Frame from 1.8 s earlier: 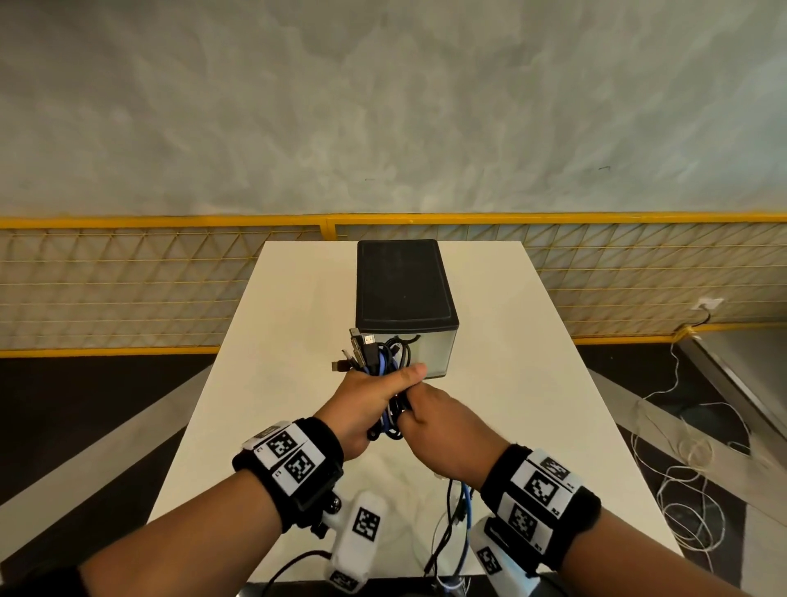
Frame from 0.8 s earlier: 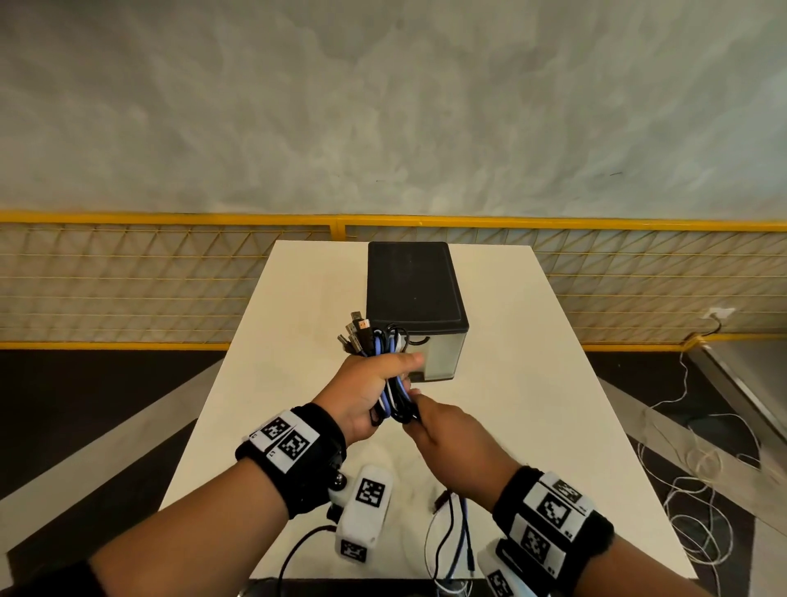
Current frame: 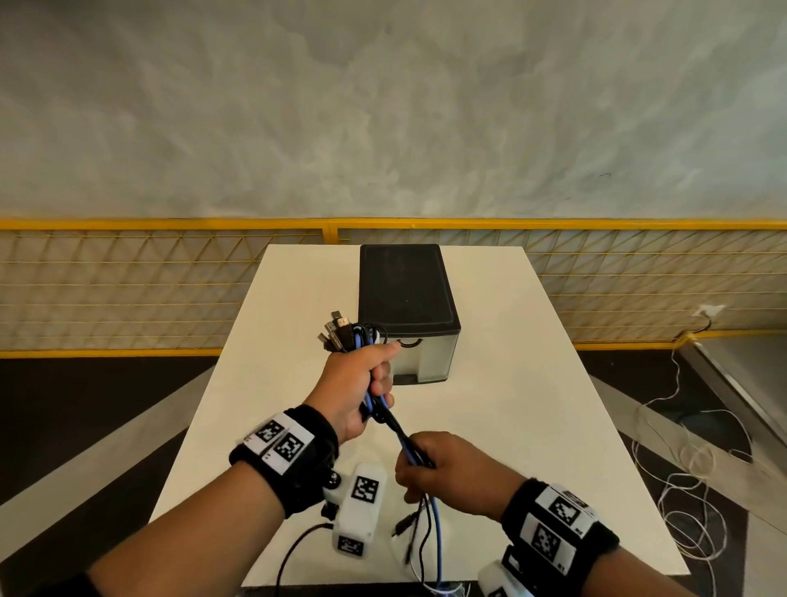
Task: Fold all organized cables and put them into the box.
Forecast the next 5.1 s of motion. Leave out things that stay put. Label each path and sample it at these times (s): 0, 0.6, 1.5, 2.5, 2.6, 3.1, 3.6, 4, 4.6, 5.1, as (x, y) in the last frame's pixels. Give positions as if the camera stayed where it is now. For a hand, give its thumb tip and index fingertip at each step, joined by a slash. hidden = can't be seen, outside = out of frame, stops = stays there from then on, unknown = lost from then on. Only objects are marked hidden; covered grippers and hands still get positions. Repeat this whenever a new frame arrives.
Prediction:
bundle of black, blue and white cables: (368, 369) (384, 439) (381, 455) (362, 390) (354, 378) (360, 380) (362, 369) (384, 371) (376, 354) (380, 362)
left hand: (398, 350)/(380, 362) (417, 458)/(410, 454) (414, 466)/(414, 456) (393, 372)/(387, 387) (387, 354)/(377, 372) (398, 385)/(391, 390) (399, 357)/(393, 367) (416, 348)/(415, 353) (404, 346)/(411, 343) (406, 365)/(419, 353)
right hand: (398, 470)/(405, 473) (409, 461)/(431, 433) (404, 443)/(420, 422) (423, 399)/(421, 411) (428, 386)/(414, 399) (442, 357)/(440, 320) (421, 387)/(416, 382) (406, 385)/(395, 353) (406, 403)/(414, 333) (416, 388)/(420, 418)

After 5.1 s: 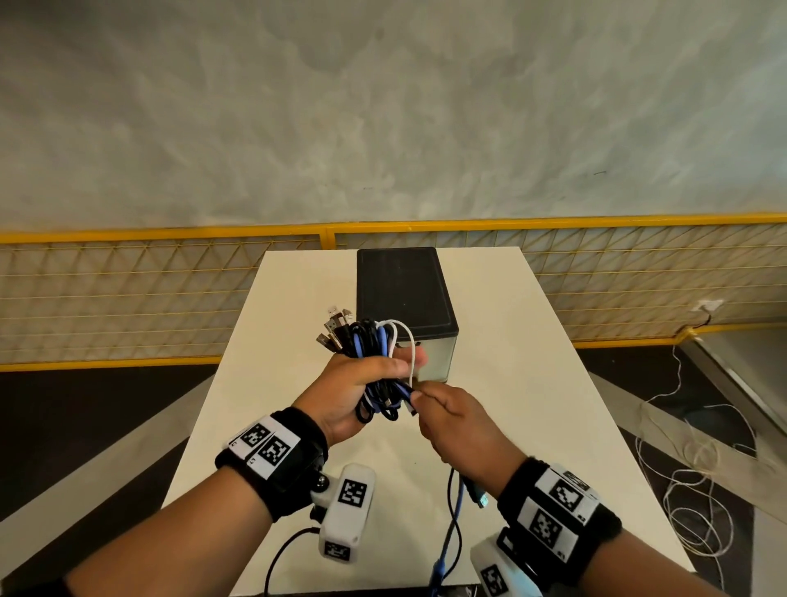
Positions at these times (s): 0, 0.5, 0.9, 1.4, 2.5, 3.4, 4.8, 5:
bundle of black, blue and white cables: (378, 367) (378, 366) (360, 354) (379, 421) (393, 443) (388, 435) (394, 413) (389, 412)
left hand: (404, 369)/(416, 357) (410, 360)/(402, 364) (392, 344)/(375, 349) (408, 437)/(400, 429) (417, 463)/(427, 451) (413, 449)/(417, 438) (427, 400)/(434, 392) (417, 402)/(425, 395)
right hand: (415, 392)/(419, 422) (399, 416)/(401, 425) (402, 473)/(398, 468) (422, 450)/(431, 434) (414, 447)/(393, 370) (410, 421)/(414, 411) (402, 444)/(399, 343) (418, 458)/(408, 345)

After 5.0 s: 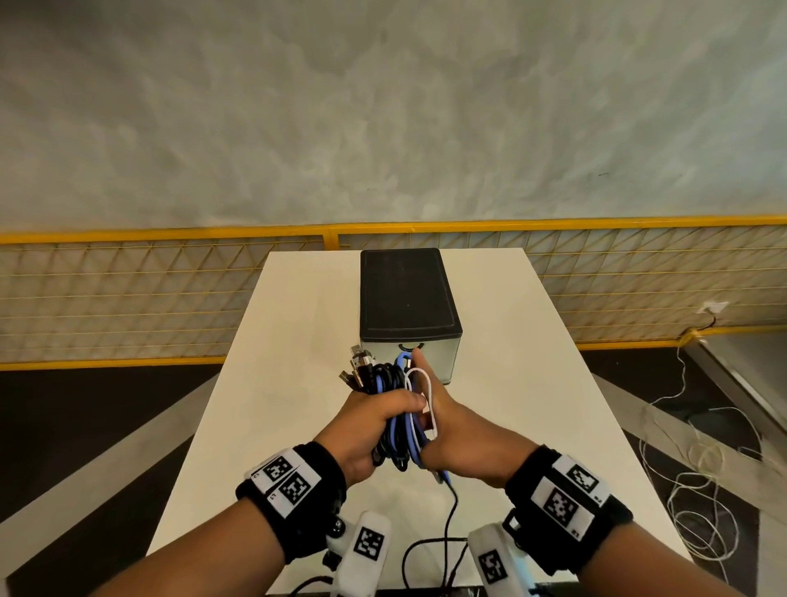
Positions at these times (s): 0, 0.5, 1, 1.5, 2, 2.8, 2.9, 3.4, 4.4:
bundle of black, blue and white cables: (393, 412) (399, 415) (399, 420) (386, 402) (393, 401) (386, 447) (386, 453) (398, 457) (372, 403)
left hand: (421, 402)/(429, 396) (426, 405)/(430, 393) (426, 422)/(431, 410) (407, 404)/(412, 392) (417, 401)/(421, 396) (403, 465)/(408, 460) (402, 477)/(409, 466) (428, 450)/(436, 436) (397, 397)/(399, 400)
right hand: (422, 459)/(412, 346) (430, 462)/(396, 388) (421, 480)/(426, 356) (405, 418)/(407, 363) (399, 462)/(408, 342) (446, 448)/(448, 440) (446, 432)/(448, 425) (432, 425)/(430, 413) (442, 434)/(427, 412)

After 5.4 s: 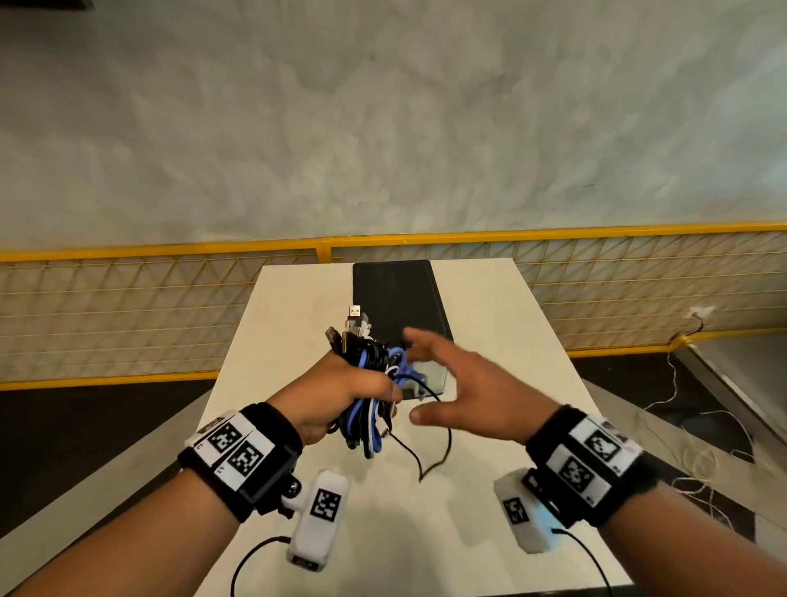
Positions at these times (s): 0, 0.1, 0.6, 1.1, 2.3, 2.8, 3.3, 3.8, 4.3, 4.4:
bundle of black, blue and white cables: (368, 390) (369, 382) (389, 400) (394, 411) (381, 408) (384, 412) (369, 369) (378, 417) (390, 420) (394, 420)
left hand: (397, 394)/(410, 380) (397, 382)/(408, 379) (404, 394)/(417, 377) (424, 410)/(433, 393) (403, 412)/(406, 404) (405, 418)/(417, 406) (385, 366)/(398, 356) (399, 421)/(414, 407) (415, 421)/(420, 407) (418, 423)/(421, 409)
right hand: (412, 412)/(405, 334) (406, 401)/(397, 369) (419, 366)/(403, 353) (399, 360)/(384, 359) (412, 393)/(413, 393) (408, 391)/(425, 382) (404, 427)/(404, 474) (409, 378)/(392, 395) (404, 379)/(375, 379) (410, 376)/(388, 362)

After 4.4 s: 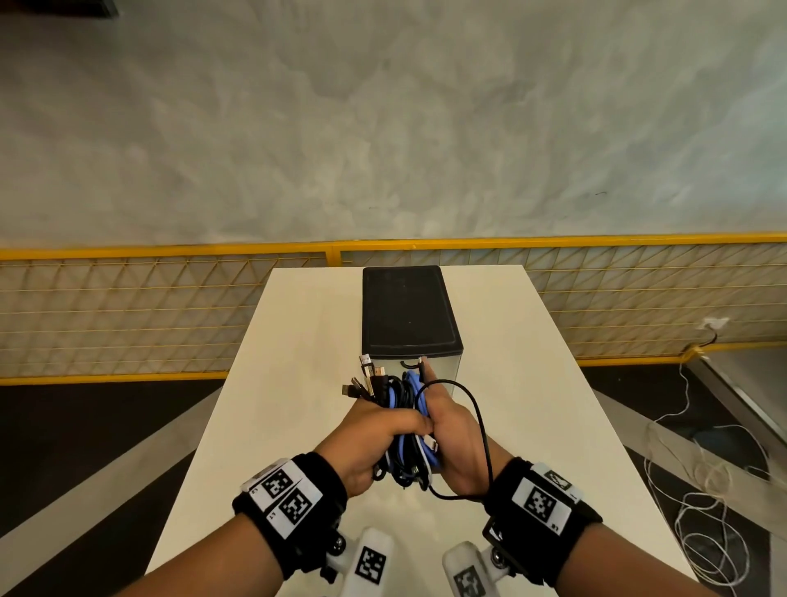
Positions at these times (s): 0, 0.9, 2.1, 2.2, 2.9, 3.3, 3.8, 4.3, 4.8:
bundle of black, blue and white cables: (403, 427) (376, 399) (395, 409) (398, 416) (404, 452) (403, 460) (403, 415) (362, 360) (372, 364)
translucent box drawer with black handle: (423, 369) (423, 369) (423, 369) (423, 369) (423, 369) (423, 369) (423, 369) (423, 369) (412, 357)
left hand: (428, 431)/(431, 417) (395, 399)/(393, 394) (418, 408)/(428, 394) (421, 413)/(430, 386) (430, 456)/(445, 417) (426, 460)/(442, 427) (416, 403)/(427, 397) (380, 368)/(387, 337) (385, 372)/(385, 370)
right hand: (420, 383)/(398, 368) (435, 382)/(416, 367) (383, 400)/(391, 358) (387, 399)/(390, 365) (379, 411)/(382, 365) (375, 419)/(384, 371) (393, 390)/(380, 385) (408, 404)/(413, 357) (409, 403)/(410, 368)

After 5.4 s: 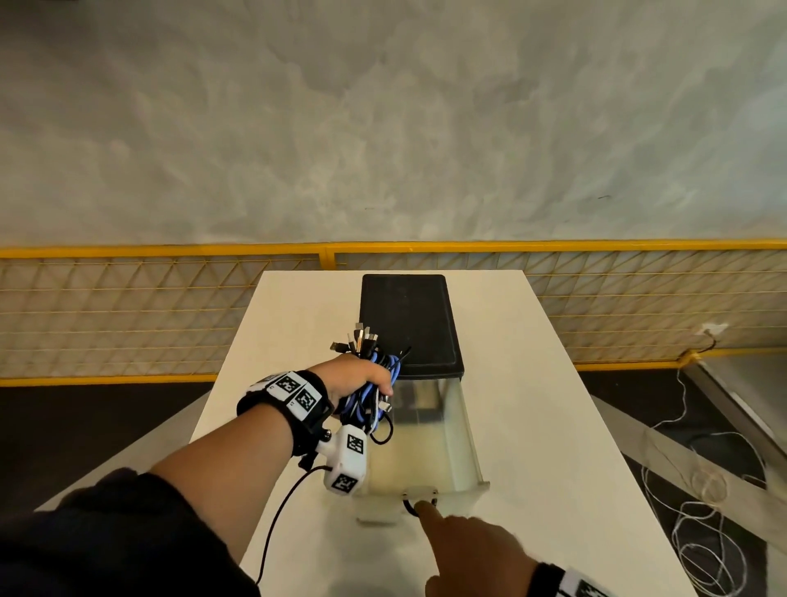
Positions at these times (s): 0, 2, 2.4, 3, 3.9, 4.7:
bundle of black, blue and white cables: (370, 384) hidden (431, 413) (423, 409) (423, 409) hidden
translucent box drawer with black handle: (416, 462) (443, 422) (443, 414) (424, 437) (415, 416) (422, 380)
right hand: (434, 569)/(412, 501) (434, 533)/(454, 524) (439, 502)/(458, 511) (441, 490)/(443, 525) (435, 474)/(440, 403) (424, 382)/(431, 342)

